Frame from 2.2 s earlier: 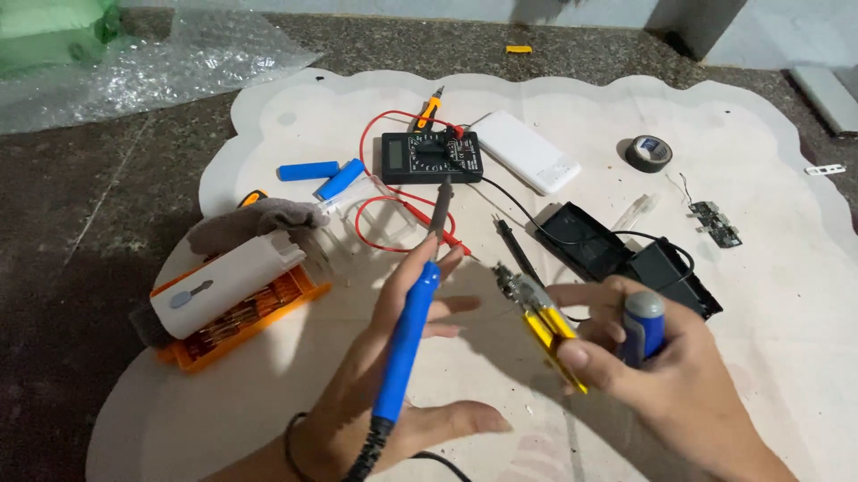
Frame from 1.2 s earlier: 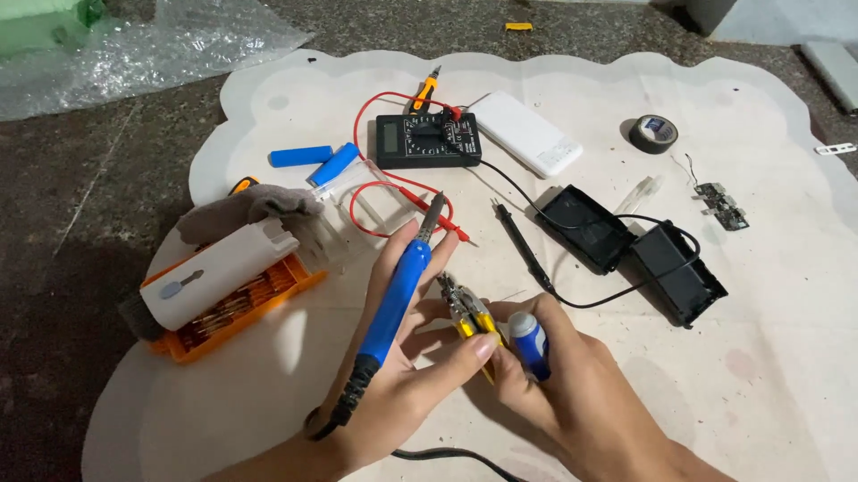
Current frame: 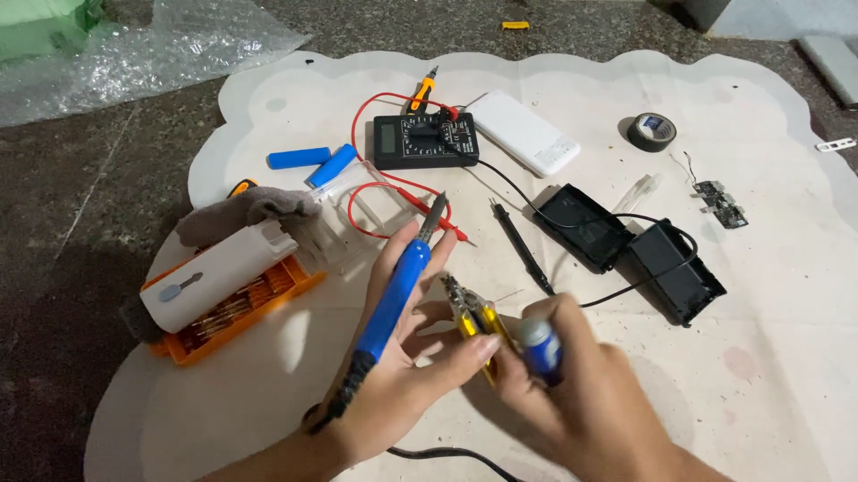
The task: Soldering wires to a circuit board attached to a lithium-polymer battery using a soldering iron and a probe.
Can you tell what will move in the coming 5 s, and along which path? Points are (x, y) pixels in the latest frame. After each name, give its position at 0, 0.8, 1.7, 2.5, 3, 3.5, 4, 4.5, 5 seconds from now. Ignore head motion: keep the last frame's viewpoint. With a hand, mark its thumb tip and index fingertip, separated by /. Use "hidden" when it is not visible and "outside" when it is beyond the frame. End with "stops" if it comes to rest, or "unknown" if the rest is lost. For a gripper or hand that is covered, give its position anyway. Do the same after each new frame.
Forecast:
blue soldering iron: (399, 289) (379, 285) (411, 296) (419, 302) (421, 303) (396, 295) (388, 289) (388, 292) (372, 283)
blue and grey screwdriver: (543, 359) (572, 335) (548, 339) (535, 353) (531, 351) (540, 351) (563, 355) (566, 354) (572, 337)
silver and yellow lithium-polymer battery with circuit board: (476, 324) (485, 323) (487, 326) (484, 337) (483, 338) (483, 324) (500, 304) (502, 303) (506, 297)
left hand: (483, 348)/(424, 228) (397, 279)/(383, 210) (497, 381)/(430, 227) (481, 380)/(433, 239) (500, 385)/(431, 242) (480, 364)/(416, 232) (480, 352)/(416, 236) (482, 351)/(410, 228) (471, 337)/(470, 305)
right hand: (495, 363)/(522, 345) (501, 348)/(509, 326) (499, 345)/(487, 319) (480, 375)/(494, 337) (482, 369)/(495, 337) (500, 350)/(513, 322) (531, 283)/(510, 311) (526, 292)/(498, 302) (518, 317)/(508, 293)

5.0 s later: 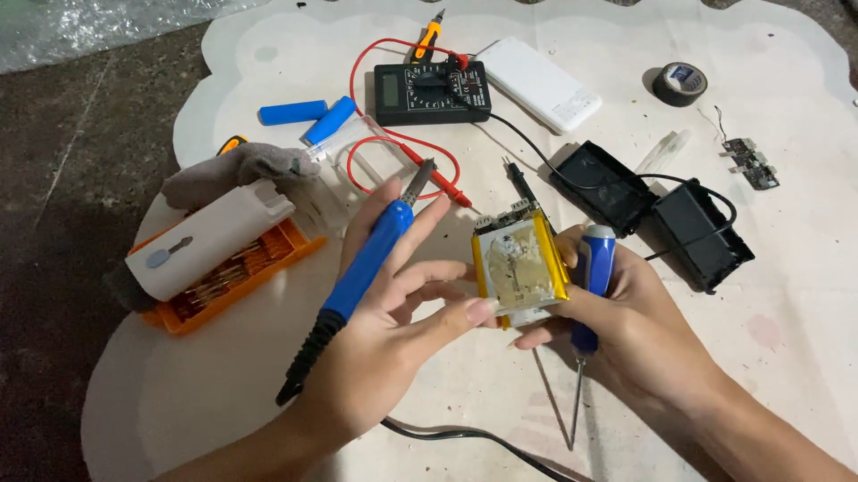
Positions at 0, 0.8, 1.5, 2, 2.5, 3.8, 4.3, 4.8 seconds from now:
blue soldering iron: (373, 250) (374, 251) (394, 262) (377, 257) (384, 256) (368, 271) (361, 265) (357, 269)
blue and grey screwdriver: (589, 308) (589, 303) (606, 328) (596, 314) (583, 303) (620, 337) (621, 323) (608, 315)
silver and yellow lithium-polymer battery with circuit board: (519, 265) (506, 259) (519, 301) (508, 297) (513, 303) (512, 303) (513, 295) (502, 301)
left hand: (483, 308)/(480, 273) (491, 322)/(409, 180) (498, 337)/(421, 188) (482, 322)/(415, 193) (477, 326)/(413, 192) (519, 359)/(382, 189) (501, 349)/(383, 187) (516, 360)/(373, 184)
right hand: (531, 287)/(520, 260) (518, 293)/(537, 276) (501, 337)/(583, 295) (505, 340)/(547, 277) (515, 328)/(551, 282) (531, 337)/(604, 302) (533, 334)/(590, 288) (517, 352)/(571, 282)

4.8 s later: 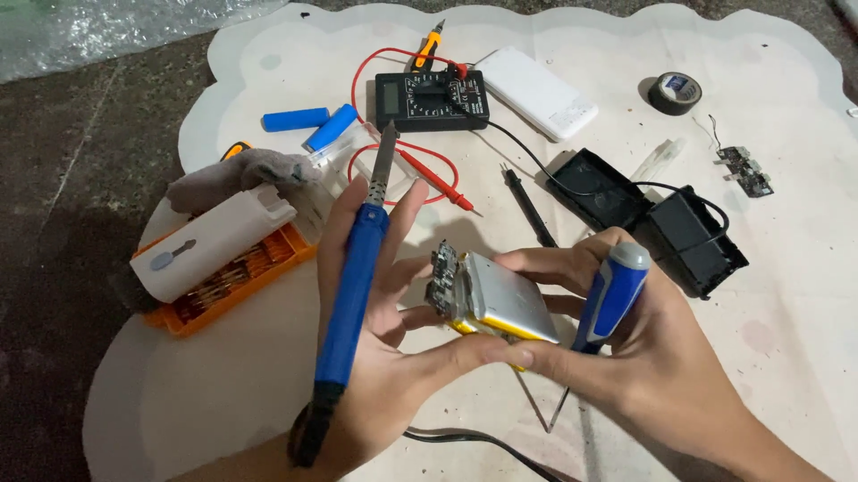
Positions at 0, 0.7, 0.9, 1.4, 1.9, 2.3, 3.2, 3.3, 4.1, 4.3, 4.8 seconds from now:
blue soldering iron: (357, 268) (370, 270) (361, 268) (317, 257) (319, 252) (329, 251) (337, 256) (338, 254) (362, 252) (373, 257) (361, 263)
blue and grey screwdriver: (601, 315) (605, 339) (609, 341) (609, 346) (610, 347) (607, 360) (594, 347) (592, 342) (580, 311) (574, 314) (580, 319)
silver and yellow lithium-polymer battery with circuit board: (497, 300) (508, 311) (513, 305) (518, 305) (518, 304) (508, 320) (498, 315) (498, 315) (501, 285) (491, 294) (487, 297)
left hand: (510, 358)/(373, 186) (517, 376)/(391, 182) (511, 374)/(393, 178) (447, 301)/(353, 163) (440, 295)/(356, 161) (451, 299)/(362, 162) (446, 284)/(355, 167) (440, 285)/(358, 169) (485, 324)/(391, 176) (497, 333)/(399, 181) (508, 338)/(429, 196)
right hand: (513, 351)/(565, 283) (516, 370)/(575, 300) (520, 358)/(583, 304) (519, 353)/(581, 301) (519, 355)/(580, 299) (517, 364)/(581, 321) (500, 361)/(562, 290) (499, 357)/(557, 290) (523, 322)/(558, 279) (519, 329)/(551, 286) (516, 342)/(492, 269)

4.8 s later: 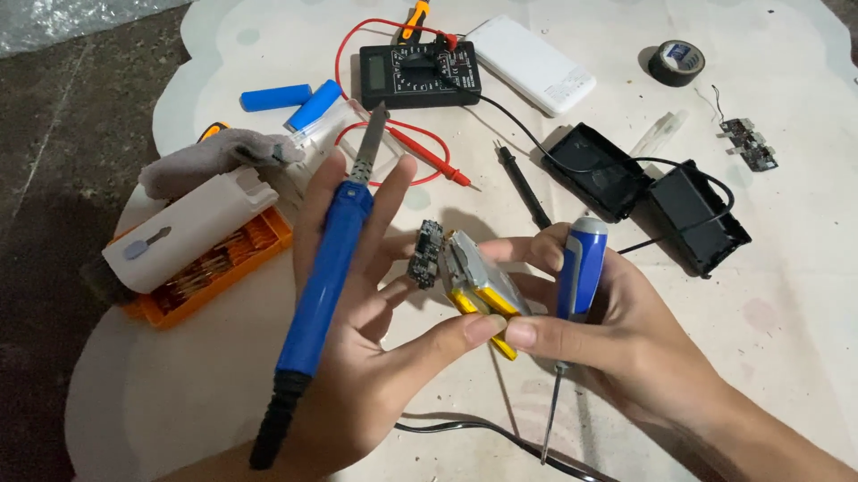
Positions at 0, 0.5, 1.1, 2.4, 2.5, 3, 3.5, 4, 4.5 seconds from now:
blue soldering iron: (335, 250) (338, 248) (336, 245) (318, 241) (316, 241) (329, 243) (313, 239) (307, 240) (313, 246)
blue and grey screwdriver: (574, 305) (578, 303) (584, 308) (565, 306) (568, 304) (574, 306) (626, 267) (646, 291) (589, 327)
silver and yellow lithium-polymer battery with circuit board: (475, 284) (475, 288) (471, 286) (478, 278) (475, 278) (479, 285) (516, 244) (541, 254) (502, 326)
left hand: (496, 327)/(408, 176) (492, 327)/(411, 175) (489, 340)/(399, 166) (460, 295)/(400, 179) (459, 290)/(418, 190) (462, 300)/(354, 164) (439, 278)/(341, 163) (412, 255)/(339, 160) (410, 253)/(361, 167)
right hand: (506, 331)/(481, 254) (503, 332)/(506, 273) (510, 329)/(568, 288) (493, 310)/(532, 281) (491, 310)/(547, 283) (496, 306)/(555, 278) (528, 282)/(594, 245) (566, 274)/(613, 274) (522, 371)/(539, 313)

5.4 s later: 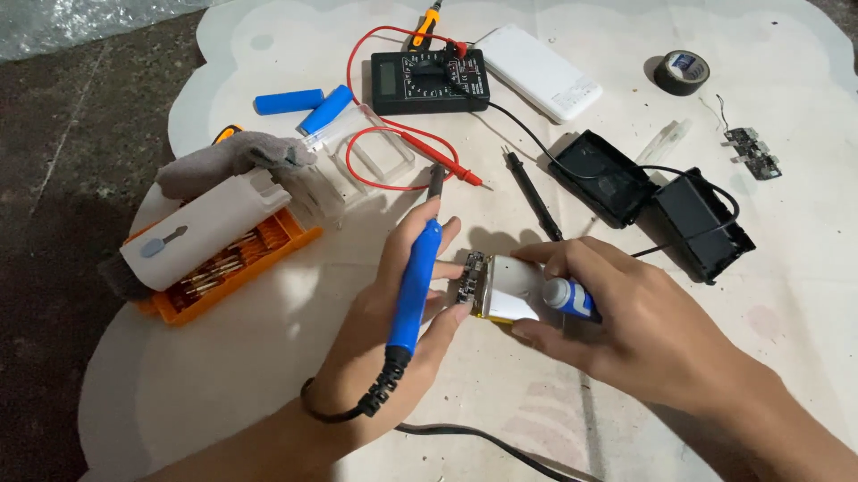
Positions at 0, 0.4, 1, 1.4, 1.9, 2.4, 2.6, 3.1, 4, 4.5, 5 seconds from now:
blue soldering iron: (420, 272) (413, 271) (419, 273) (417, 273) (274, 222) (268, 230) stops
blue and grey screwdriver: (574, 300) (573, 303) (573, 303) (572, 303) (622, 267) (655, 254) (694, 245) (740, 268) (691, 219) (671, 223) (651, 232)
left hand: (461, 310)/(438, 205) (461, 311)/(433, 200) (461, 307)/(434, 199) (464, 308)/(438, 204) (308, 195)/(350, 200) (317, 220)/(342, 234) (320, 216)/(343, 234) (324, 218)/(348, 232) stops
right hand: (524, 336)/(533, 279) (524, 334)/(528, 275) (521, 338)/(520, 268) (523, 335)/(526, 272) (559, 268)/(588, 277) (588, 238)/(588, 243) (617, 215)/(636, 245) (821, 192)/(746, 215) (817, 151)/(669, 213) (740, 171)/(644, 214) (707, 183)/(629, 220)

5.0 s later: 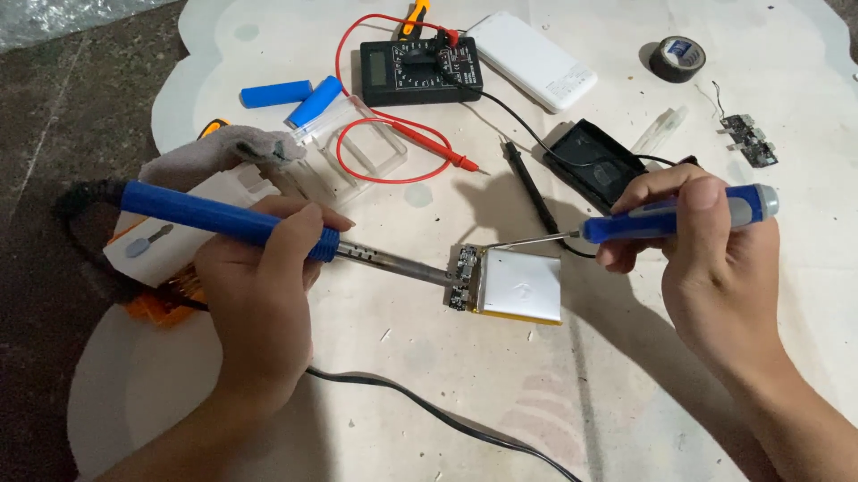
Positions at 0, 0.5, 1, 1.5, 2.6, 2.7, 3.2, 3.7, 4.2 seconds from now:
blue and grey screwdriver: (646, 222) (648, 224) (645, 227) (634, 230) (631, 233) stops
right hand: (703, 171)/(624, 211) (702, 172)/(625, 214) (693, 175)/(626, 211) (681, 174)/(615, 219) (668, 181)/(611, 224) (662, 185)/(608, 225) (658, 187)/(607, 225) stops

